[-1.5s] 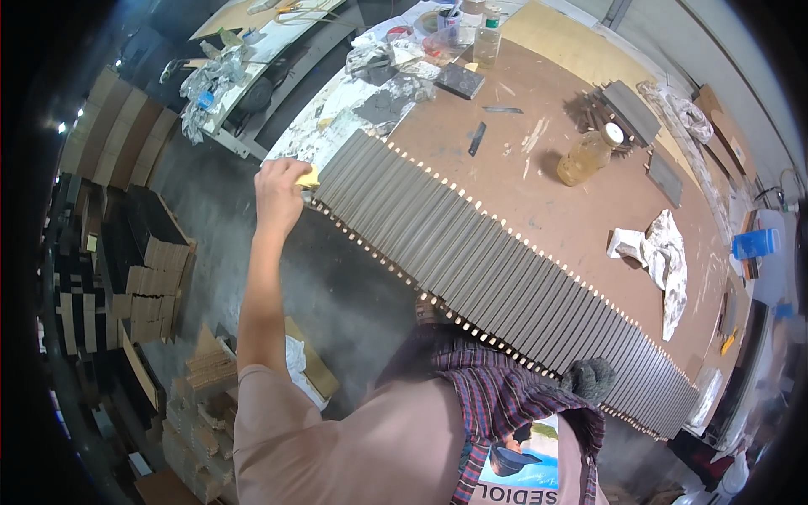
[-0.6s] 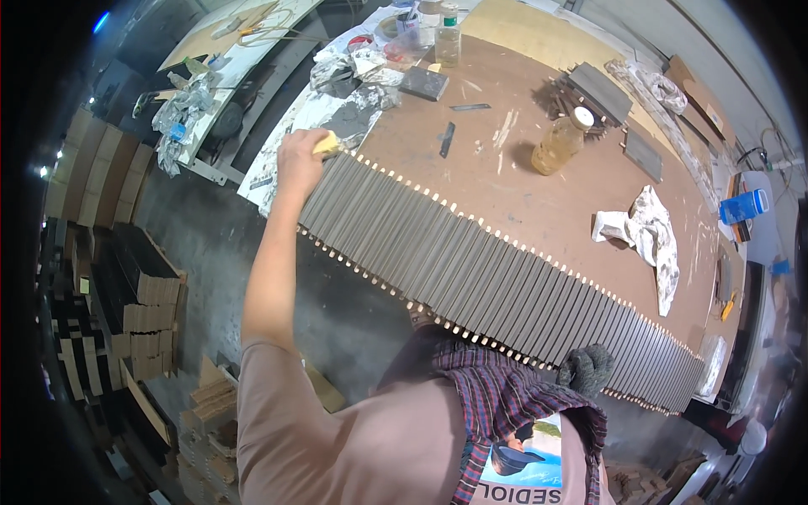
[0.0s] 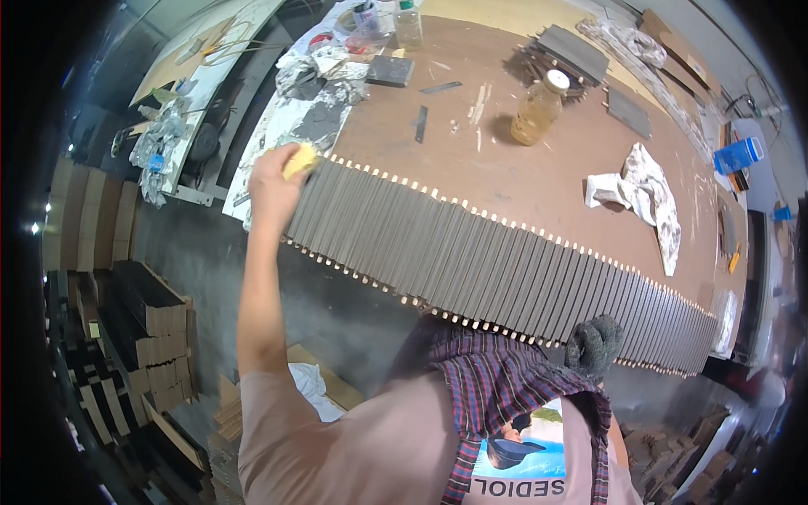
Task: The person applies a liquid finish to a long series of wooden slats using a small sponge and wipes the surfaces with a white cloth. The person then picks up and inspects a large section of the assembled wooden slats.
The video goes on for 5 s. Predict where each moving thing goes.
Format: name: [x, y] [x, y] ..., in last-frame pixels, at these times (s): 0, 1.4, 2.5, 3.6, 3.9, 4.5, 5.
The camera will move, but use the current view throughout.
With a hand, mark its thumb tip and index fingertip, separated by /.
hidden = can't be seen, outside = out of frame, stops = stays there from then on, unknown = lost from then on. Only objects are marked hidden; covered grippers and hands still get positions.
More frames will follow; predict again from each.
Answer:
small yellow sponge: [300, 162] [495, 247] [519, 213] [683, 292] [684, 364] [690, 358] [701, 322]
left hand: [303, 173]/[297, 150] [479, 256]/[501, 241] [505, 219]/[526, 202] [673, 293]/[688, 289] [674, 359]/[691, 356] [686, 348]/[697, 345] [698, 319]/[705, 317]
right hand: [575, 338]/[581, 328] [558, 336]/[569, 329] [554, 345]/[563, 331] [619, 409]/[629, 403] [682, 379]/[690, 375] [699, 326]/[699, 321] [687, 324]/[691, 309]

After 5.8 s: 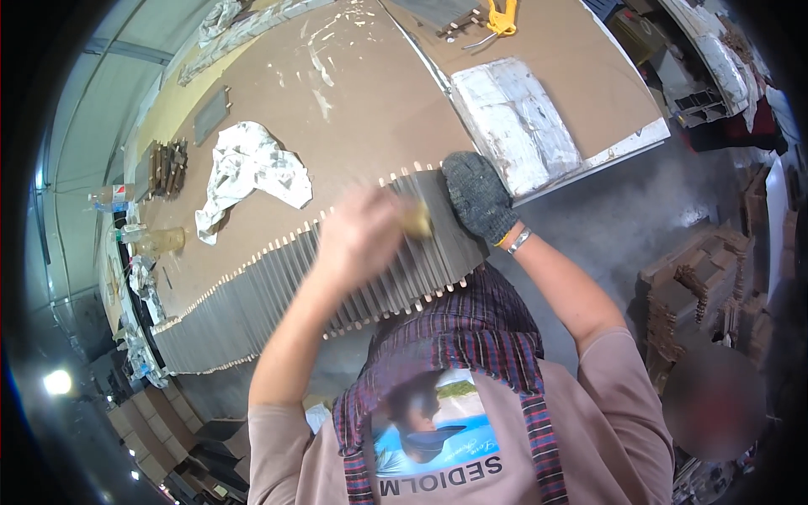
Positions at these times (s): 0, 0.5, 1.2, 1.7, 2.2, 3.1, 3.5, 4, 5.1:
small yellow sponge: [415, 220] [406, 150] [457, 279] [438, 288] [431, 240] [423, 264] [371, 166] [412, 181] [306, 240]
left hand: [389, 230]/[404, 210] [396, 175]/[404, 148] [433, 289]/[448, 259] [417, 302]/[430, 275] [405, 254]/[420, 226] [395, 267]/[402, 242] [376, 191]/[362, 169] [402, 199]/[384, 180] [301, 255]/[289, 236]
right hand: [453, 185]/[446, 170] [449, 182]/[445, 174] [448, 179]/[446, 172] [461, 195]/[453, 179] [465, 194]/[455, 176] [467, 196]/[458, 179] [468, 194]/[460, 179] [473, 191]/[464, 177] [476, 190]/[468, 177]

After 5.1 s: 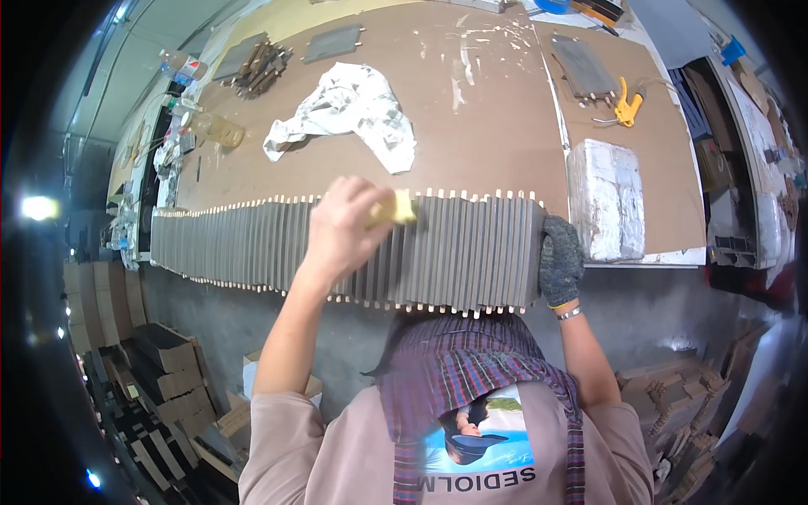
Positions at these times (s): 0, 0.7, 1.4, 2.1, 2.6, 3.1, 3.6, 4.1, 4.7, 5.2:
small yellow sponge: [398, 207] [412, 196] [407, 201] [395, 210] [391, 178] [409, 187] [400, 208] [422, 205] [400, 313] [309, 251]
left hand: [383, 218]/[385, 194] [393, 201]/[404, 175] [404, 203]/[390, 194] [392, 212]/[376, 201] [392, 189]/[381, 178] [398, 201]/[404, 177] [381, 222]/[390, 197] [400, 216]/[417, 192] [384, 319]/[393, 293] [301, 264]/[297, 241]

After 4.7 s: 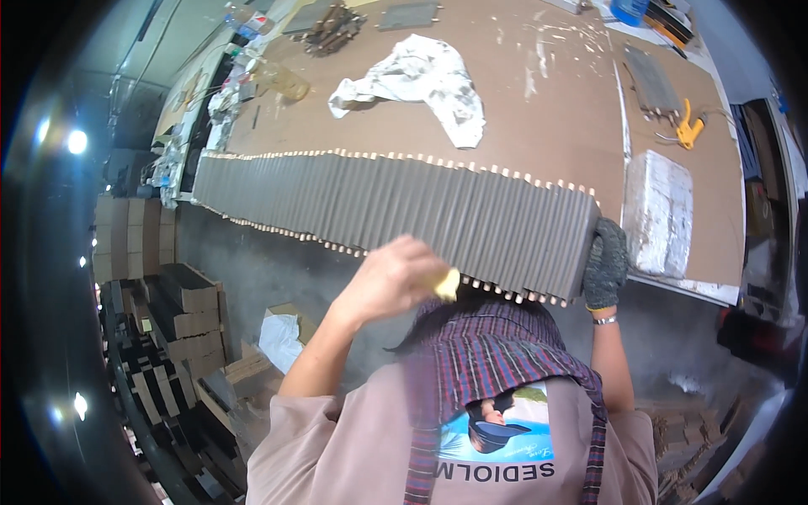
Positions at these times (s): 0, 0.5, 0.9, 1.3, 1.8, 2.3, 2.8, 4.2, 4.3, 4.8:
small yellow sponge: [444, 283] [363, 207] [363, 202] [320, 192] [262, 187] [213, 200] [215, 213] [195, 181] [200, 160] [249, 135]
left hand: [427, 287]/[442, 262] [352, 219]/[353, 196] [359, 216]/[356, 190] [322, 201]/[318, 182] [267, 196]/[264, 179] [215, 206]/[210, 195] [215, 219]/[212, 207] [198, 188]/[191, 174] [204, 165]/[201, 152] [253, 134]/[255, 121]
right hand: [598, 237]/[597, 224] [601, 241]/[603, 229] [592, 264]/[599, 248] [570, 255]/[584, 234] [457, 193]/[479, 178] [475, 200]/[498, 181] [464, 195]/[492, 185] [496, 215]/[519, 195] [496, 217]/[520, 196] [475, 220]/[498, 200]

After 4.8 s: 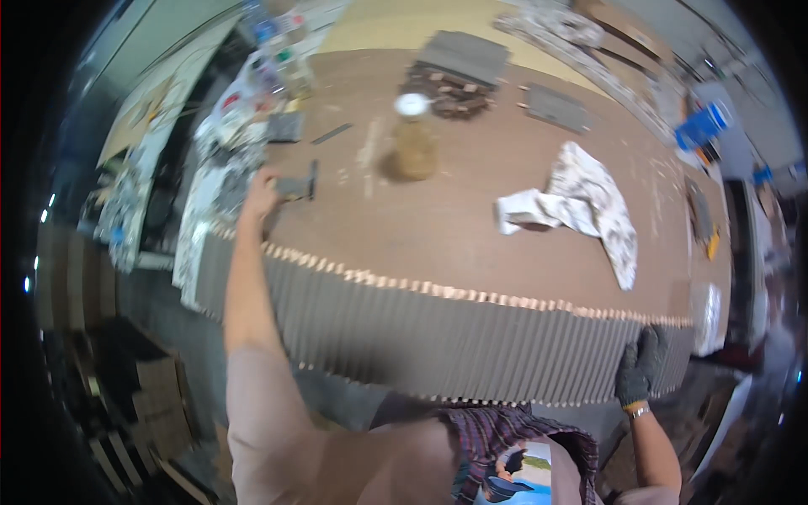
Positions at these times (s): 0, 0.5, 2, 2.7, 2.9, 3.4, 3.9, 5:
small yellow sponge: [290, 188] [312, 186] stops
stained white cloth: [583, 202] [591, 207] [666, 343] [681, 346] [690, 297] [670, 357] [668, 312] [662, 352]
left hand: [295, 186]/[298, 167] [526, 207]/[530, 187] [672, 339]/[683, 336] [670, 365]/[679, 367] [690, 315]/[702, 313] [666, 371]/[680, 376] [653, 342]/[676, 331] [653, 370]/[676, 362]
right hand: [637, 357]/[653, 342] [626, 355]/[645, 338] [677, 331]/[677, 316] [654, 328]/[657, 314] [665, 328]/[668, 315] [669, 328]/[671, 318] [669, 322]/[665, 311] [671, 325]/[666, 314]

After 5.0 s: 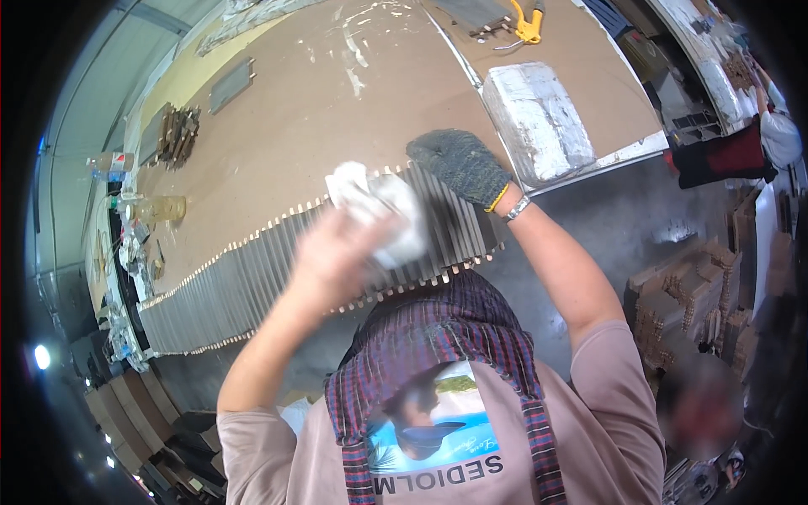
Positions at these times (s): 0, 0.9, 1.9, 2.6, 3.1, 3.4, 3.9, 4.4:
stained white cloth: [381, 212] [340, 255] [274, 223] [321, 309] [313, 340] [369, 230] [287, 160] [287, 160]
left hand: [363, 246]/[383, 218] [310, 284]/[330, 267] [267, 244]/[268, 219] [300, 332]/[318, 322] [296, 351]/[313, 341] [315, 261]/[335, 229] [440, 325]/[414, 303] [492, 244]/[444, 253]
right hand: [421, 160]/[414, 152] [433, 159]/[416, 149] [355, 311]/[329, 292] [368, 296]/[349, 268] [421, 203]/[413, 173] [440, 164]/[432, 139] [471, 188]/[409, 156] [465, 186]/[396, 176]

